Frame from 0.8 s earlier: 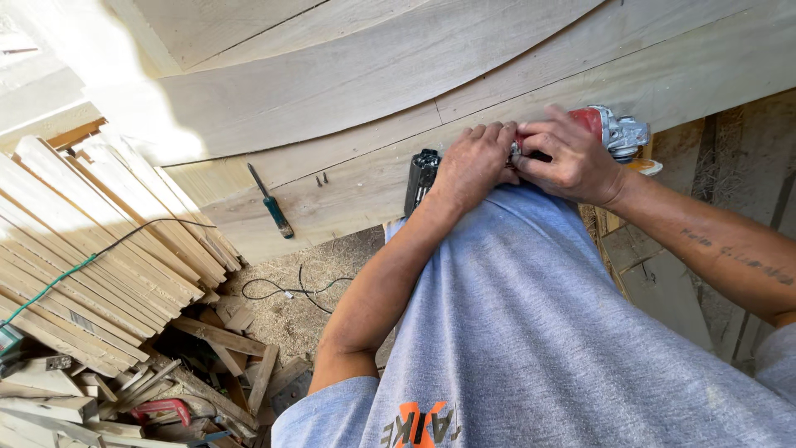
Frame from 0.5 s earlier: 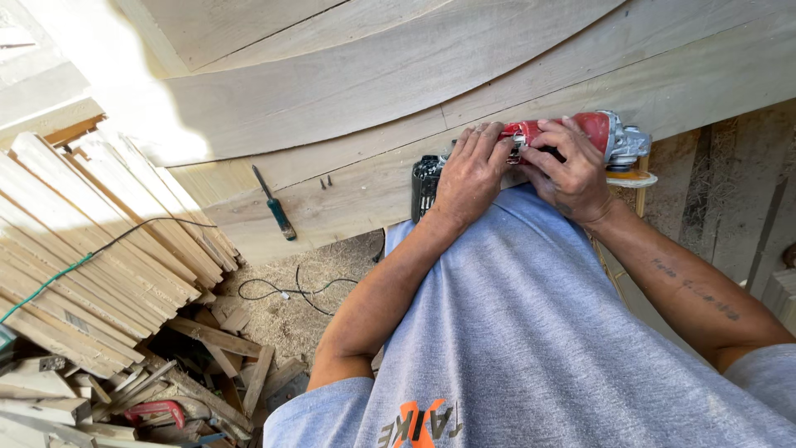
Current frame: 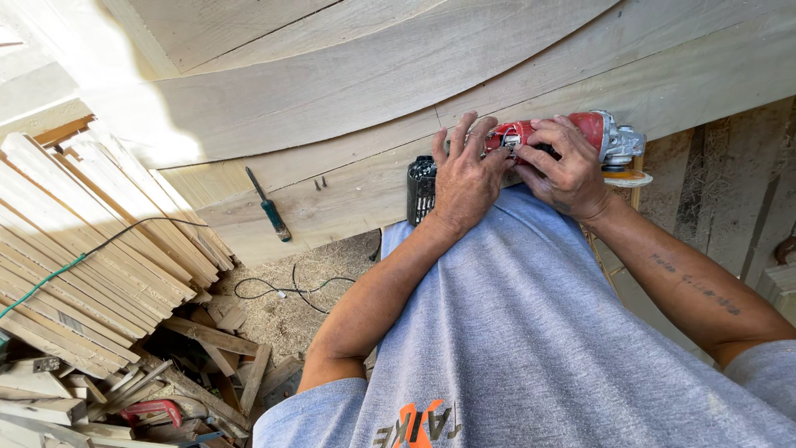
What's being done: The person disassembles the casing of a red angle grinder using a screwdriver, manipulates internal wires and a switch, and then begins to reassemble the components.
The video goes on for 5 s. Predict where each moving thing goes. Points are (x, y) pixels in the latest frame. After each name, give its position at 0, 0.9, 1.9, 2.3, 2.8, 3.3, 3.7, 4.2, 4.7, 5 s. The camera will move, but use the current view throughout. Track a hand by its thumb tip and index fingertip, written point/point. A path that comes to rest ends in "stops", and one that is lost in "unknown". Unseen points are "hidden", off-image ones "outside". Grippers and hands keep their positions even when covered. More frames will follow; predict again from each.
red angle grinder: (567, 137) (547, 128) (534, 128) (569, 128) (576, 113) stops
black vented grinder cover: (422, 189) (422, 189) (422, 189) (450, 174) (445, 169) stops
left hand: (510, 164)/(508, 155) (512, 142)/(502, 132) (410, 170)/(398, 169) (456, 195)/(416, 167) (428, 188)/(428, 179) (487, 171)/(492, 154) (515, 144)/(511, 138) (520, 136)/(517, 136) (523, 133)/(521, 130) (513, 138)/(511, 131)
right hand: (513, 168)/(517, 149) (536, 156)/(539, 113) (533, 159)/(527, 113) (569, 138)/(549, 113) (580, 145)/(552, 98) (577, 144)/(550, 99) (574, 151)/(548, 102) (569, 152)/(533, 115) (570, 149)/(535, 126) (574, 147)/(534, 122)

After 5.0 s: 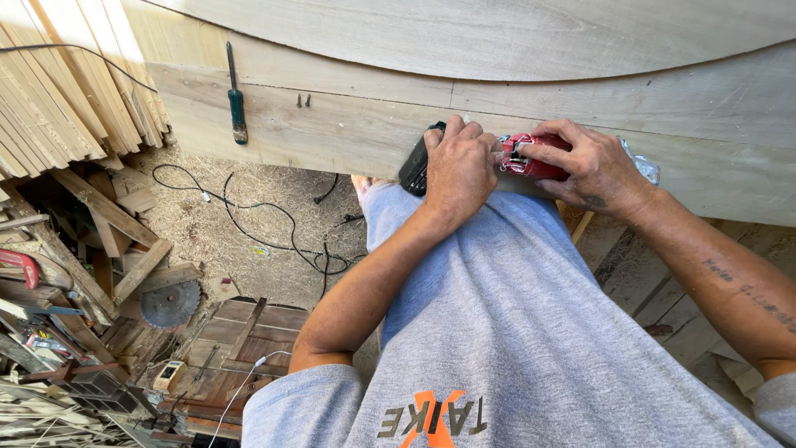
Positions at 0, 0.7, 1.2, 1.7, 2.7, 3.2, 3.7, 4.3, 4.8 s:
red angle grinder: (560, 161) (561, 164) (565, 161) (582, 206) (576, 174) (573, 176) (562, 160) (573, 154) (573, 154)
black vented grinder cover: (418, 161) (418, 161) (437, 153) (434, 162) (444, 170) stops
thin metal pick: hidden hidden hidden (415, 160) (475, 125) hidden hidden hidden hidden
small dark carbon brush: hidden hidden hidden (553, 139) (553, 139) hidden hidden (472, 225) (472, 233)
left hand: (495, 158)/(496, 151) (499, 168)/(502, 158) (455, 189)/(454, 185) (417, 163)/(418, 161) (475, 135)/(477, 126) (533, 146)/(545, 138) (461, 129)/(462, 122) (468, 230)/(465, 216) (467, 250)/(471, 225)
right hand: (541, 191)/(519, 152) (538, 189)/(532, 130) (563, 196)/(578, 149) (587, 197)/(557, 201) (575, 193)/(573, 152) (571, 191)/(567, 156) (562, 178)/(561, 137) (506, 230)/(489, 215) (487, 234)/(472, 225)

